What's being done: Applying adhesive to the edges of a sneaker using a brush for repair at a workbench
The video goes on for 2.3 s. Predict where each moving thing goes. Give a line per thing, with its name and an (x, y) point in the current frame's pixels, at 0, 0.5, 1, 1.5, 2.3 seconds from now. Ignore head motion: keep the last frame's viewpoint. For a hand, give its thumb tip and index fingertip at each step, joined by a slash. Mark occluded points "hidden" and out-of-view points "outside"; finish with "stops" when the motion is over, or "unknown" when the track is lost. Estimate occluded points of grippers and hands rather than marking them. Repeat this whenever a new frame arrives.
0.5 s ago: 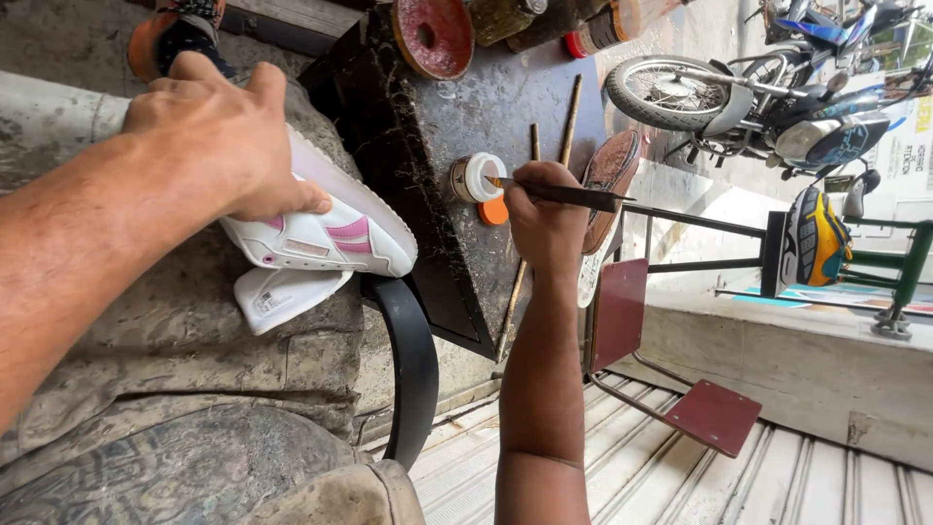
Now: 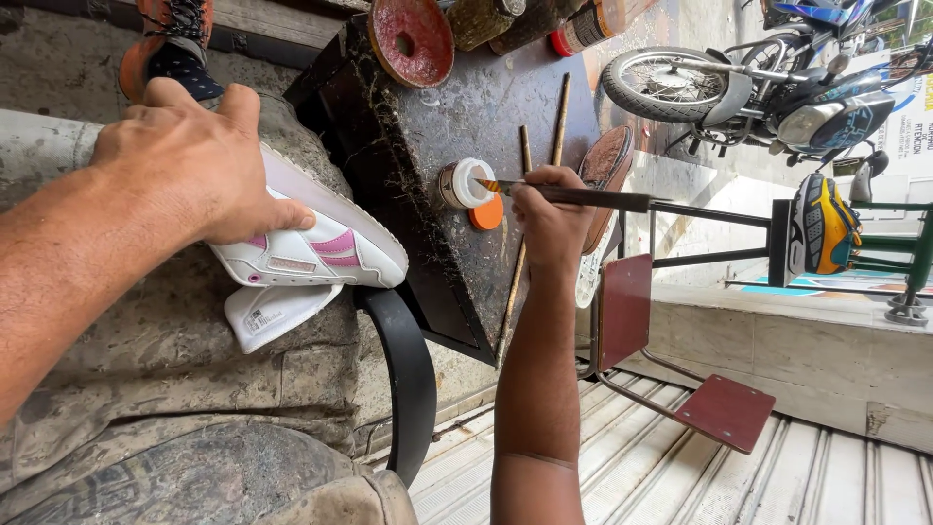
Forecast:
dark-handled paintbrush: (566, 194) (548, 242) (473, 265) (460, 260) (469, 276)
left hand: (321, 222)/(226, 114) (326, 227)/(239, 122) stops
right hand: (516, 187)/(525, 183) (520, 242)/(526, 229) (408, 249)/(411, 245) (392, 244)/(396, 243) (383, 244)/(386, 251)

